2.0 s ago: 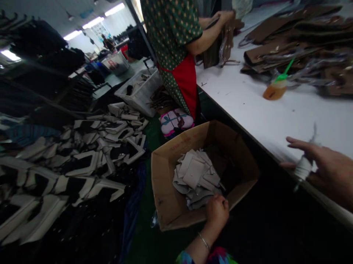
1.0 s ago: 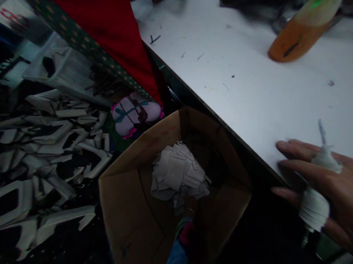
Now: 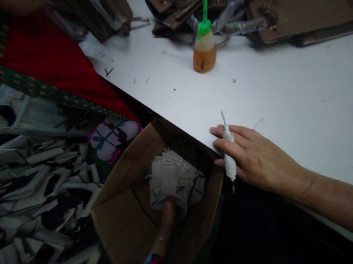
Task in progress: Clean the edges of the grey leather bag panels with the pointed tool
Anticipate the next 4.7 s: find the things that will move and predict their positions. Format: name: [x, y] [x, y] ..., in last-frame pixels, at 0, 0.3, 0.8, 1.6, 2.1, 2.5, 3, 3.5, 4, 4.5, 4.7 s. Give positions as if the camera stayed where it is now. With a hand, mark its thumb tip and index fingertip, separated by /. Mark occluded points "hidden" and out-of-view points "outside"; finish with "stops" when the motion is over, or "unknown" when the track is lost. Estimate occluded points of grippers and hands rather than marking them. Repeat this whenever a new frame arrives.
pointed tool with white wrapped handle: [229, 154] [229, 153] [249, 195] hidden hidden hidden hidden hidden hidden hidden hidden
grey leather bag panel: [172, 205] [176, 220] outside hidden hidden hidden hidden hidden hidden hidden hidden
left hand: [177, 202]/[179, 199] [154, 228]/[161, 219] outside unknown
right hand: [219, 161]/[216, 148] [220, 162]/[217, 149] [234, 203]/[236, 188] unknown

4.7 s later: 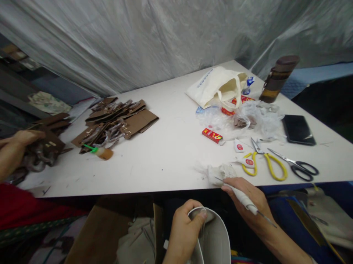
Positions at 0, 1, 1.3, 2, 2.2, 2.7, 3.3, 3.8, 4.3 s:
pointed tool with white wrapped handle: [244, 199] [244, 197] [242, 199] [250, 193] [244, 194] [245, 198] [232, 207] [238, 241] [223, 243]
grey leather bag panel: [212, 238] [218, 251] [218, 241] [210, 236] [210, 237] [206, 253] [208, 258] [207, 260] outside
left hand: [205, 215]/[204, 216] [213, 219]/[214, 223] [211, 220]/[210, 225] [200, 212]/[200, 216] [201, 213]/[200, 216] [199, 216]/[196, 216] [203, 219]/[199, 219] [198, 219]/[195, 219] [199, 228]/[198, 230]
right hand: [227, 188]/[225, 185] [226, 199]/[225, 212] [224, 200]/[223, 215] [230, 184]/[227, 183] [225, 185]/[223, 184] [225, 197]/[220, 206] [213, 206]/[213, 218] [211, 235]/[211, 241] [208, 236]/[201, 223]

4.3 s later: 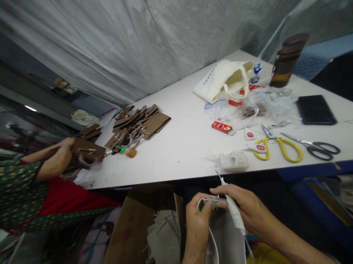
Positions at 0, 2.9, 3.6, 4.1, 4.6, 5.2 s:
pointed tool with white wrapped handle: [233, 209] [251, 201] [243, 262] [244, 255] [246, 246] [245, 228]
grey leather bag panel: [224, 235] [200, 234] outside outside outside [229, 261]
right hand: [220, 204]/[214, 196] [229, 195]/[231, 203] outside/[210, 241] [219, 248]/[224, 241] [221, 238]/[219, 237] [225, 216]/[220, 217]

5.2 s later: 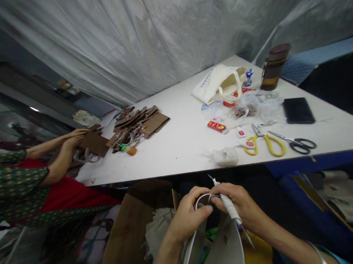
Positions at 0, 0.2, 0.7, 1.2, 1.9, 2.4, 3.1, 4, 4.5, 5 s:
pointed tool with white wrapped handle: [230, 208] [229, 203] [250, 184] [248, 165] [240, 164] [243, 161] [234, 164] [244, 165] [236, 166] [237, 163]
grey leather bag panel: [215, 233] [217, 229] [214, 203] [217, 192] [221, 192] [222, 200] [223, 202] [218, 196] [213, 196] [213, 197]
left hand: [213, 211]/[214, 194] [213, 202]/[215, 193] [207, 184]/[207, 188] [211, 177]/[210, 182] [215, 178]/[215, 180] [218, 180]/[218, 181] [220, 183]/[220, 186] [212, 176]/[212, 181] [207, 172]/[206, 176] [208, 172]/[206, 175]
right hand: [213, 199]/[209, 201] [212, 196]/[208, 197] [230, 177]/[223, 167] [230, 160]/[228, 159] [224, 159]/[223, 158] [228, 162]/[226, 170] [223, 165]/[227, 176] [227, 158]/[225, 160] [222, 158]/[221, 160] [221, 164]/[219, 170]

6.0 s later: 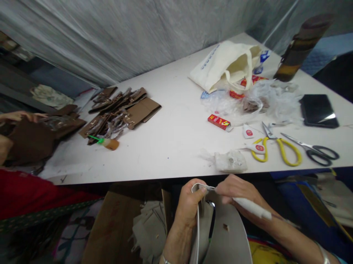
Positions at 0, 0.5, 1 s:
pointed tool with white wrapped handle: [250, 207] [251, 224] [258, 238]
grey leather bag panel: [220, 226] [223, 238] outside
left hand: [208, 188]/[205, 189] [208, 194]/[205, 195] [181, 200]/[178, 198]
right hand: [222, 201]/[217, 199] [231, 205]/[219, 196] [234, 216]/[226, 211]

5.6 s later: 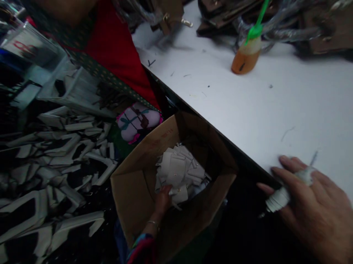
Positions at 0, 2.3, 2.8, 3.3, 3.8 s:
left hand: [172, 192]/[173, 187] outside unknown

